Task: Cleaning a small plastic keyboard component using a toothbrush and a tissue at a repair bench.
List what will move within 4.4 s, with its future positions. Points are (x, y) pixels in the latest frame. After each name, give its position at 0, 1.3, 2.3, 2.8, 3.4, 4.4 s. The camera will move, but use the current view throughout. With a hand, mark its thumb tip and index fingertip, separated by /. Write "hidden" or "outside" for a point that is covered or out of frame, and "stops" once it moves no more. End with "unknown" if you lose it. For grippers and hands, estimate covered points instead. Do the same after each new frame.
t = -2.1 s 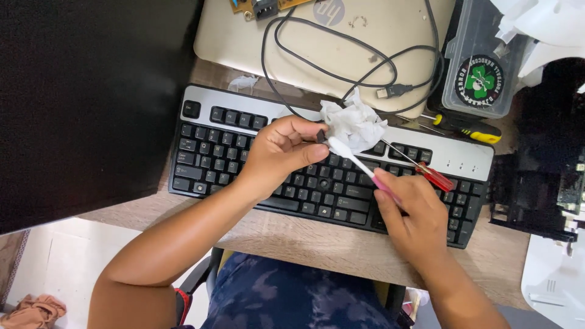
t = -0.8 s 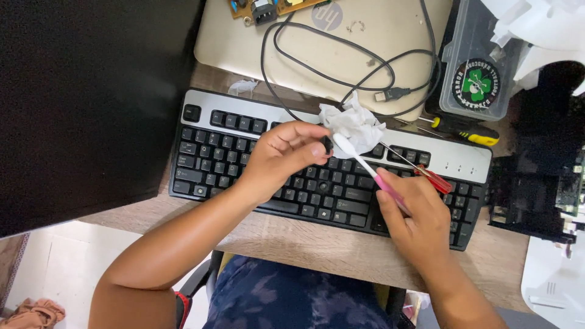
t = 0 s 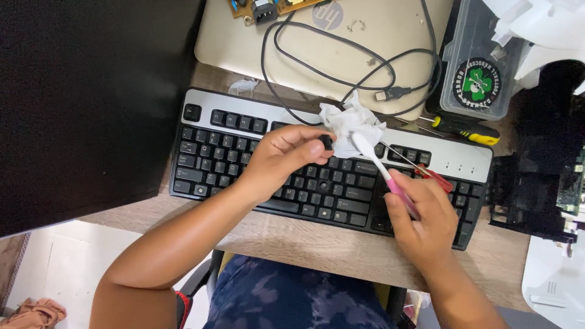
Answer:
pink and white toothbrush: (388, 179) (383, 171) (371, 177) (377, 178) (372, 181) (370, 177)
right hand: (391, 195)/(392, 175) (390, 191)/(385, 172) (380, 190)/(381, 172) (384, 193)/(384, 173) (377, 196)/(377, 178) (378, 193)/(375, 173)

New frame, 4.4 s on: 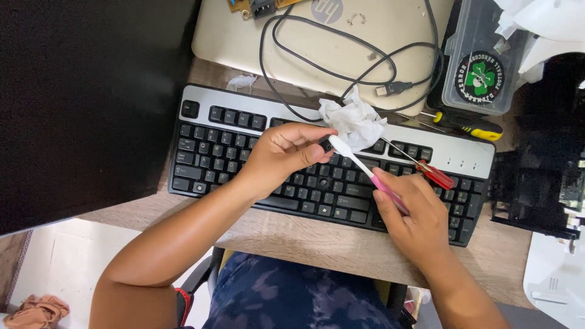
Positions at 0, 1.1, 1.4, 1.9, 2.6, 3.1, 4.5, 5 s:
pink and white toothbrush: (370, 175) (375, 175) (374, 177) (380, 174) (370, 176) (371, 176) (551, 100) (469, 131)
small black keycap: (326, 144) (331, 146) (329, 145) (326, 139) (324, 141) (325, 141) (449, 22) (401, 86)
left hand: (325, 148)/(332, 130) (323, 149)/(334, 132) (324, 148)/(335, 131) (320, 143)/(333, 127) (320, 145)/(330, 127) (320, 146)/(329, 127) (436, 27)/outside (396, 85)/(404, 63)
right hand: (378, 190)/(375, 170) (381, 191)/(380, 171) (380, 192)/(378, 172) (383, 190)/(384, 169) (377, 192)/(375, 172) (376, 192)/(374, 172) (575, 150)/(563, 102) (469, 168)/(468, 127)

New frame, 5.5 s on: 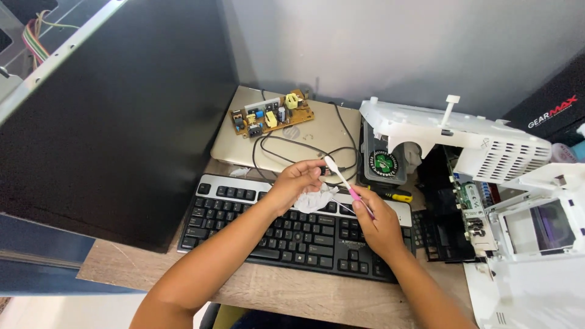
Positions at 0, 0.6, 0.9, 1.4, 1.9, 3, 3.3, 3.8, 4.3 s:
pink and white toothbrush: (349, 187) (344, 190) (342, 191) (343, 192) (343, 194) (343, 194) (343, 195) (334, 196) (334, 198)
small black keycap: (323, 170) (320, 172) (320, 172) (321, 171) (321, 171) (320, 171) (315, 171) (309, 175) (307, 174)
left hand: (320, 170)/(325, 162) (320, 172)/(325, 163) (319, 174)/(325, 164) (319, 173)/(325, 163) (318, 176)/(326, 164) (318, 176)/(326, 163) (313, 174)/(319, 164) (307, 180)/(312, 171) (304, 178)/(310, 170)
right hand: (355, 201)/(352, 185) (350, 202)/(347, 187) (350, 204)/(346, 189) (350, 204)/(347, 190) (352, 207)/(347, 194) (351, 206)/(347, 194) (352, 206)/(347, 193) (346, 212)/(339, 195) (346, 211)/(339, 194)

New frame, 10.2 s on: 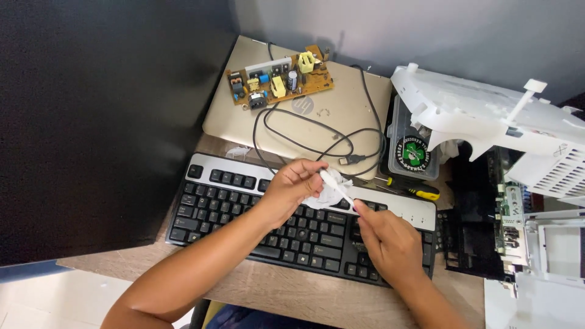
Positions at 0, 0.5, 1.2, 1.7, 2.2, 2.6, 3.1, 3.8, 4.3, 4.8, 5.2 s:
pink and white toothbrush: (351, 202) (350, 202) (351, 198) (351, 202) (350, 201) (351, 202) (351, 203) (354, 201) (367, 191) (353, 199) (353, 198)
right hand: (364, 220)/(358, 204) (359, 222)/(354, 205) (364, 221)/(358, 202) (362, 221)/(358, 203) (362, 220)/(357, 202) (363, 221)/(357, 202) (364, 222)/(358, 204) (365, 219)/(360, 199) (378, 219)/(376, 192) (365, 220)/(359, 201) (364, 220)/(359, 202)

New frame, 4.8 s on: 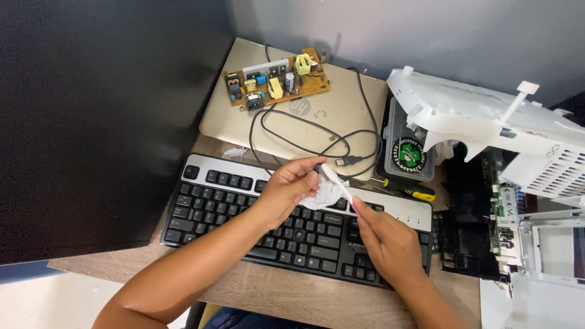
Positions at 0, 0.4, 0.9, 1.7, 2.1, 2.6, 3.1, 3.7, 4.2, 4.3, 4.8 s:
left hand: (318, 177)/(324, 160) (316, 176)/(325, 160) (318, 176)/(324, 161) (317, 176)/(323, 160) (318, 177)/(323, 160) (317, 175)/(324, 158) (318, 175)/(323, 159) (318, 176)/(324, 159) (317, 174)/(323, 156) (317, 173)/(322, 158) (310, 167)/(310, 175)

